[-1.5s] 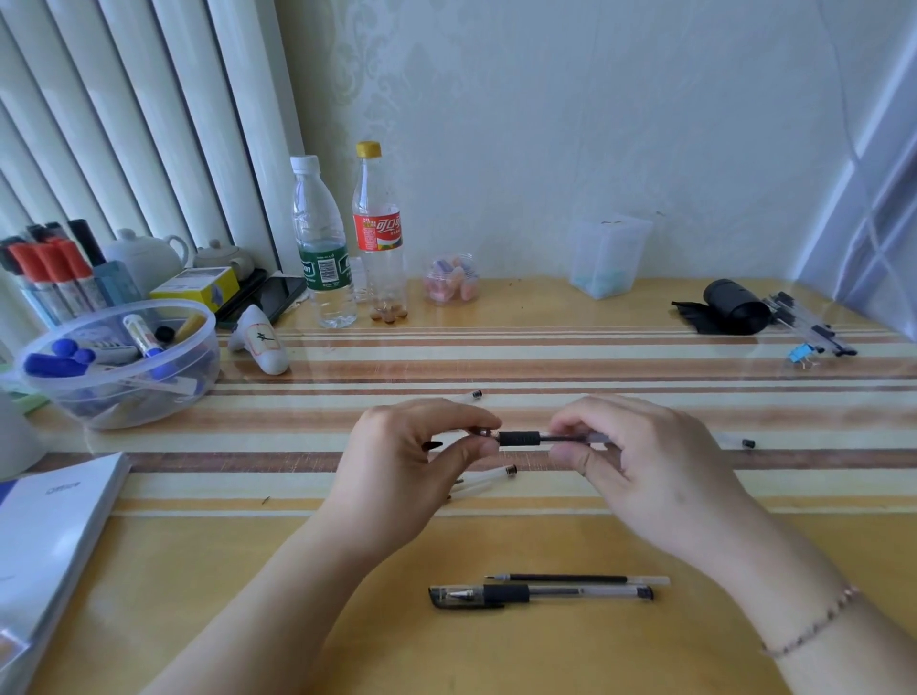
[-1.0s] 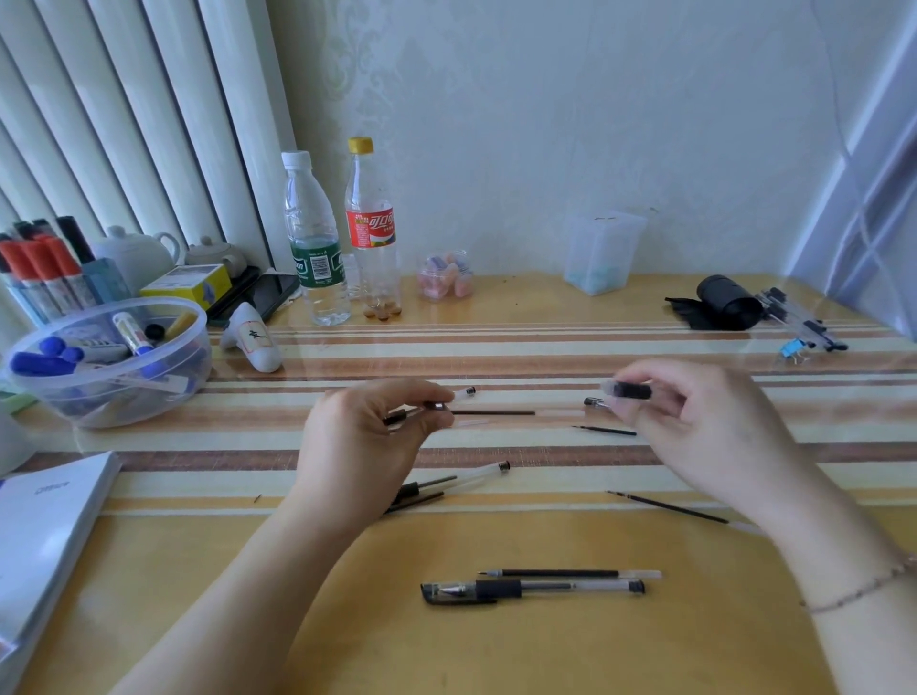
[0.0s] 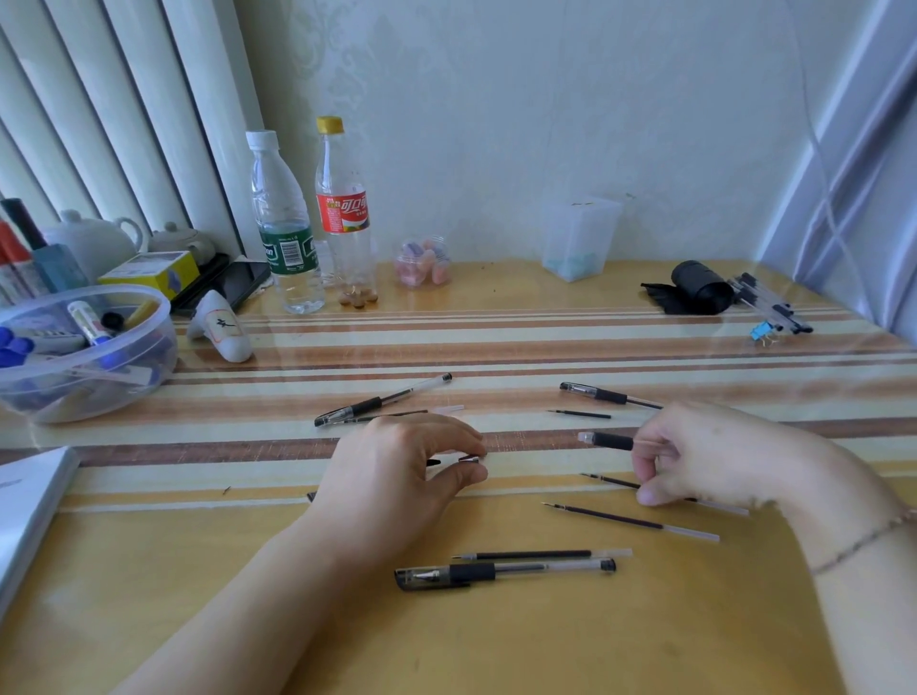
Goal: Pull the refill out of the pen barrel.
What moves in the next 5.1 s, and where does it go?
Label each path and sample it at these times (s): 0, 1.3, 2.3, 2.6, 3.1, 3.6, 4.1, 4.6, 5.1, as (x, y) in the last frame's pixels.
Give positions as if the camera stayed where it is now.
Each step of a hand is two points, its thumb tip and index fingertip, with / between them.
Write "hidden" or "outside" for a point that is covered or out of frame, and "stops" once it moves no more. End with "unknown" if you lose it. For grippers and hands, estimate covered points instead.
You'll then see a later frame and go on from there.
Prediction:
clear gel pen with black grip: (638, 446) (565, 486) (591, 378) (592, 376) (593, 386) (586, 383) (556, 396) (531, 423) (539, 419)
black ink refill: (663, 493) (528, 515) (451, 382) (451, 383) (448, 396) (510, 328) (504, 343) (430, 405) (430, 413)
left hand: (486, 463)/(484, 448) (499, 449)/(504, 437) (408, 397)/(419, 395) (412, 401)/(420, 397) (412, 399)/(417, 403) (385, 350)/(388, 331) (422, 393)/(431, 368) (451, 407)/(452, 387) (455, 416)/(448, 407)
right hand: (631, 496)/(649, 490) (557, 499)/(559, 498) (591, 360)/(567, 376) (591, 359)/(570, 374) (590, 373)/(571, 380) (584, 362)/(561, 396) (542, 383)/(534, 393) (508, 428)/(512, 422) (514, 431)/(519, 416)

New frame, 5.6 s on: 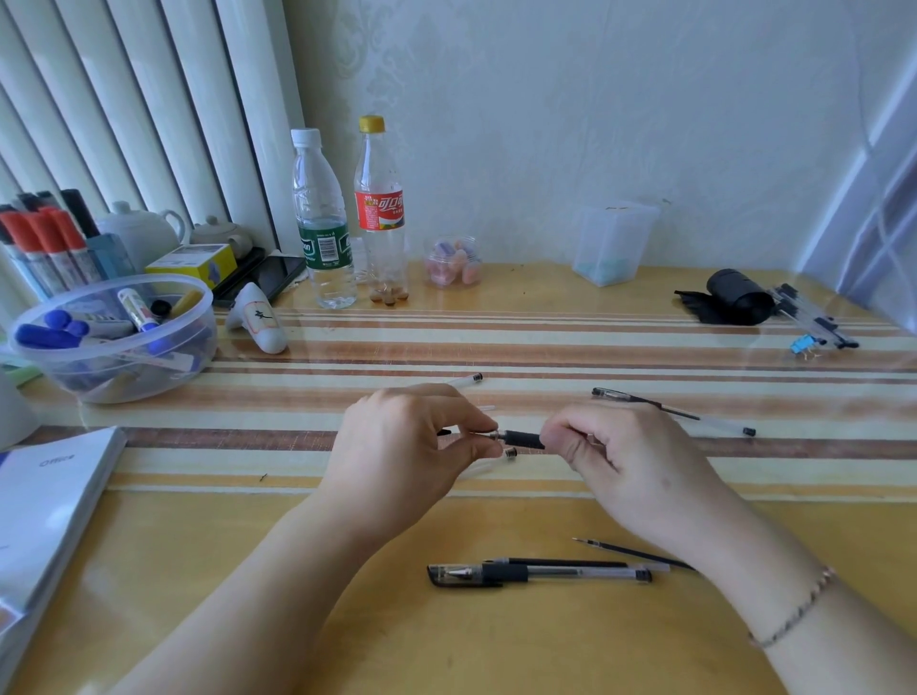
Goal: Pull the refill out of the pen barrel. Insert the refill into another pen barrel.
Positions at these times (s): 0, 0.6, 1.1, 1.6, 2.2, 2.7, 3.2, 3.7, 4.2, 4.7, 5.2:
clear gel pen with black grip: (559, 444) (559, 443) (559, 446) (555, 448) (571, 418) (563, 426) (565, 442) (681, 467) (674, 471) stops
black ink refill: (666, 560) (666, 560) (666, 560) (666, 560) (666, 560) (666, 560) (666, 560) (666, 560) (671, 561) (689, 495) (690, 498)
left hand: (504, 438)/(493, 428) (499, 437)/(489, 427) (504, 440)/(488, 434) (508, 429)/(494, 445) (442, 423)/(470, 406) (489, 427)/(489, 421) (515, 447)/(496, 456) (483, 427)/(473, 408) (482, 431)/(472, 415) (428, 405)/(430, 397) (443, 407)/(440, 397)
right hand: (540, 436)/(535, 446) (547, 427)/(559, 467) (529, 462)/(554, 451) (551, 435)/(558, 476) (573, 428)/(572, 423) (563, 433)/(562, 428) (557, 447)/(549, 438) (661, 474)/(663, 465) (664, 583)/(674, 550) (675, 502)/(693, 500) (703, 416)/(700, 424)

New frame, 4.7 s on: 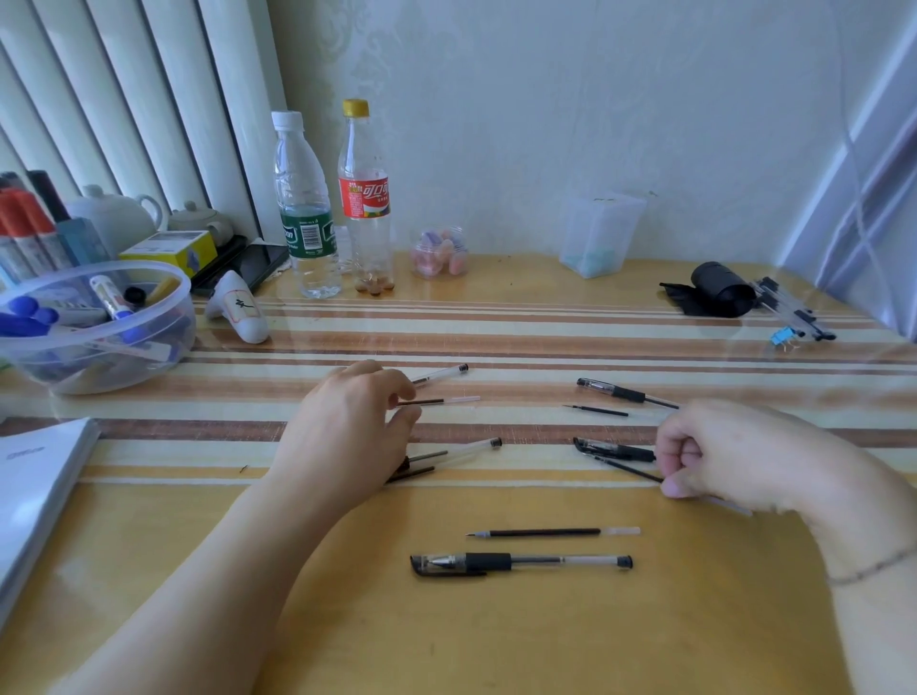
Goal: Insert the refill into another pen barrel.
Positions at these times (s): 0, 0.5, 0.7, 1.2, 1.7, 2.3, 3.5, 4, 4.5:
clear gel pen with black grip: (655, 401) (657, 401) (656, 392) (512, 412) (524, 418) (536, 408) (614, 381) (626, 406) (689, 367)
black ink refill: hidden hidden hidden hidden hidden hidden (483, 369) (525, 401) (628, 373)
left hand: (413, 395)/(414, 387) (428, 397)/(424, 387) (440, 405)/(434, 390) (500, 421)/(475, 438) (509, 438)/(479, 433) (472, 396)/(438, 436) (412, 354)/(415, 392) (459, 376)/(456, 411) (444, 360)/(434, 400)
right hand: (656, 490)/(674, 488) (685, 406)/(682, 413) (695, 394)/(685, 401) (534, 409)/(520, 404) (536, 416)/(528, 421) (539, 397)/(529, 411) (604, 395)/(608, 397) (551, 413)/(548, 408) (643, 375)/(653, 389)

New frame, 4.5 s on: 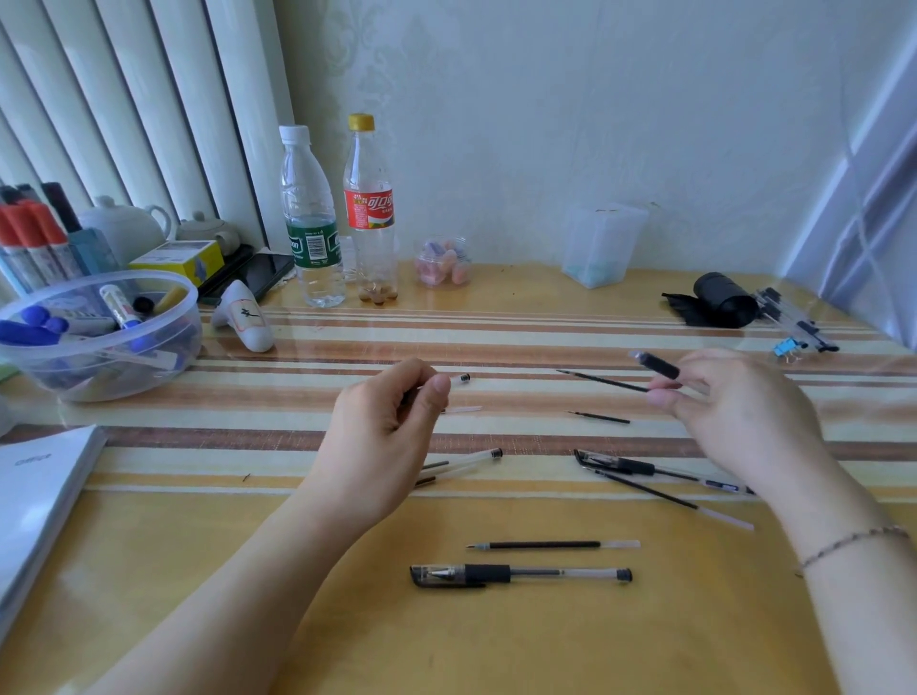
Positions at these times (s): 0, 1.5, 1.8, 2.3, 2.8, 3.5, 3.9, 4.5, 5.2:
clear gel pen with black grip: (689, 380) (587, 429) (614, 395) (623, 385) (633, 397) (570, 408) (557, 427) (557, 432) (547, 445)
black ink refill: (628, 385) hidden (608, 412) stops
black ink refill: (626, 421) (528, 438) (494, 416) (481, 373) (483, 404) (535, 353) (493, 401) hidden hidden
left hand: (445, 371)/(436, 411) (491, 442)/(482, 445) (442, 407)/(439, 421) (417, 378)/(419, 389) (426, 395)/(426, 411) (457, 373)/(442, 401) (474, 391)/(467, 384) (494, 433)/(484, 433) (492, 443)/(490, 430)
right hand: (643, 386)/(653, 401) (596, 436)/(563, 429) (549, 422)/(563, 390) (597, 369)/(596, 406) (598, 396)/(637, 428) (553, 396)/(543, 393) (527, 430)/(525, 416) (528, 440)/(521, 422) (512, 460)/(532, 441)

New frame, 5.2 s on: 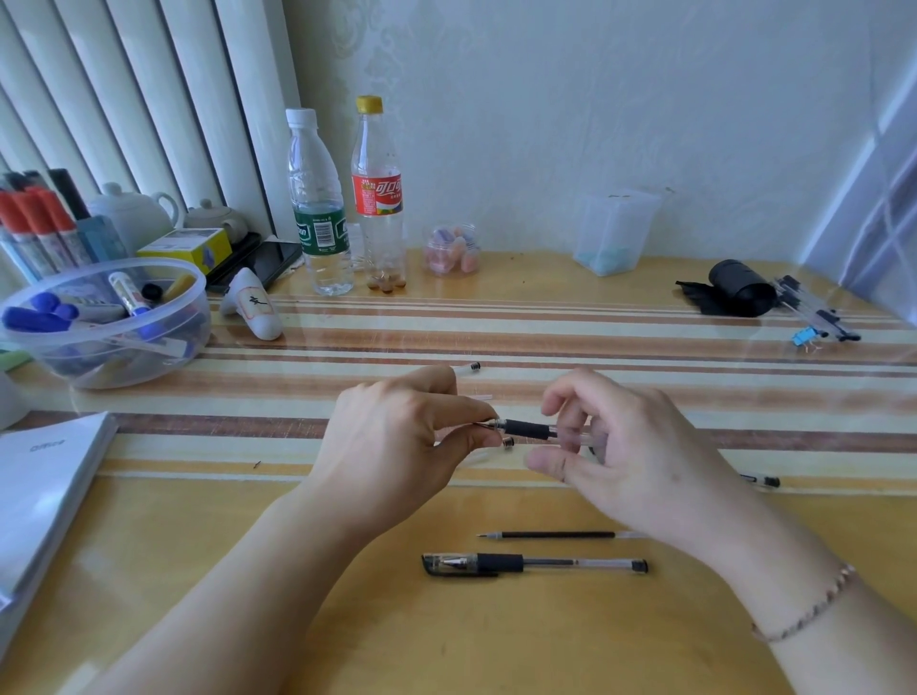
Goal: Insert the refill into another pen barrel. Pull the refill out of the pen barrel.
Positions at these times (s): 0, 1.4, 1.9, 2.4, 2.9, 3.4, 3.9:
clear gel pen with black grip: (562, 434) (585, 410) (586, 413) (578, 417) (675, 390) (661, 411) (592, 402)
clear gel pen with black grip: hidden hidden (414, 384) (414, 384) (414, 384) (413, 385) (445, 379)
black ink refill: (437, 399) (437, 399) (437, 399) (437, 399) (437, 399) (431, 399) (473, 380)
left hand: (506, 432)/(503, 418) (451, 413)/(484, 332) (494, 419)/(500, 414) (494, 411)/(506, 407) (403, 392)/(406, 373) (391, 398)/(403, 395) (411, 377)/(430, 376)
right hand: (526, 449)/(546, 430) (556, 419)/(562, 405) (555, 424)/(562, 414) (547, 420)/(550, 418) (662, 396)/(665, 395) (643, 407)/(645, 408) (556, 395)/(548, 350)

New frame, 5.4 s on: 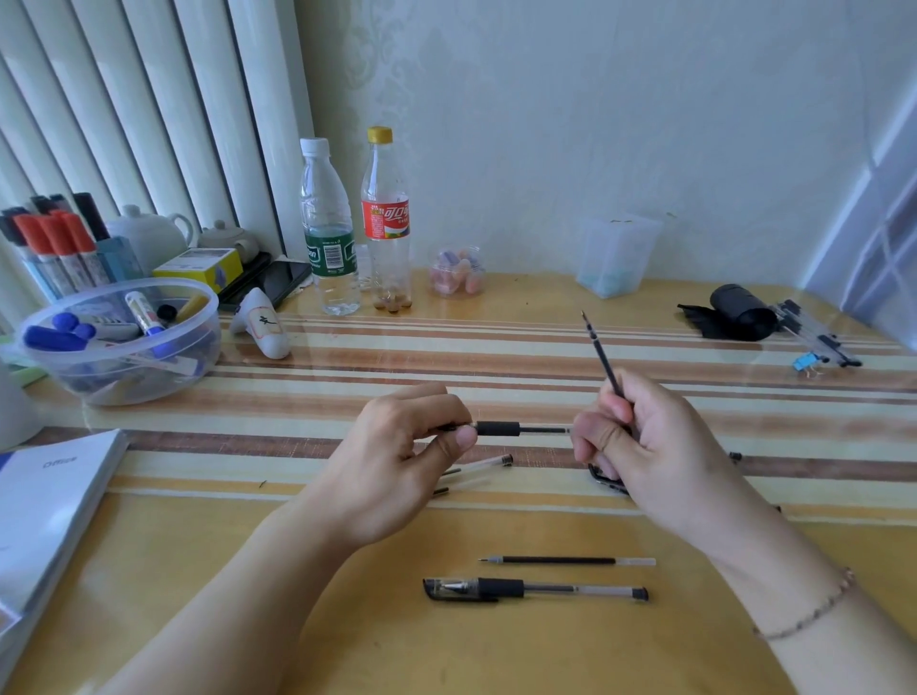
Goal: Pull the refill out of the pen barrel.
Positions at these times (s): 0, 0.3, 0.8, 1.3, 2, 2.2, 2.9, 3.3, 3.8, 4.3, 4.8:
clear gel pen with black grip: (533, 430) (524, 421) (520, 425) (518, 423) (546, 419) (597, 405) (603, 401) (604, 398) (525, 448) (468, 401) (517, 429)
black ink refill: (612, 375) (614, 377) (610, 370) (622, 363) (622, 368) (663, 359) (676, 357) (680, 355) (596, 382) (604, 384) (561, 412)
black ink refill: hidden hidden hidden hidden (475, 405) (443, 395) (422, 427) (423, 432) hidden hidden hidden
left hand: (470, 418)/(463, 448) (460, 408)/(434, 446) (458, 408)/(443, 445) (456, 405)/(444, 440) (437, 388)/(441, 413) (380, 377)/(385, 396) (361, 412)/(364, 409) (338, 415)/(341, 412) (495, 447)/(498, 433) (418, 389)/(424, 399) (453, 391)/(461, 400)
right hand: (579, 409)/(624, 426) (571, 409)/(626, 426) (573, 411)/(617, 422) (562, 424)/(619, 415) (587, 414)/(634, 417) (635, 399)/(667, 406) (645, 397)/(682, 401) (647, 396)/(684, 400) (566, 436)/(612, 437) (613, 382)/(625, 437) (554, 417)/(554, 445)

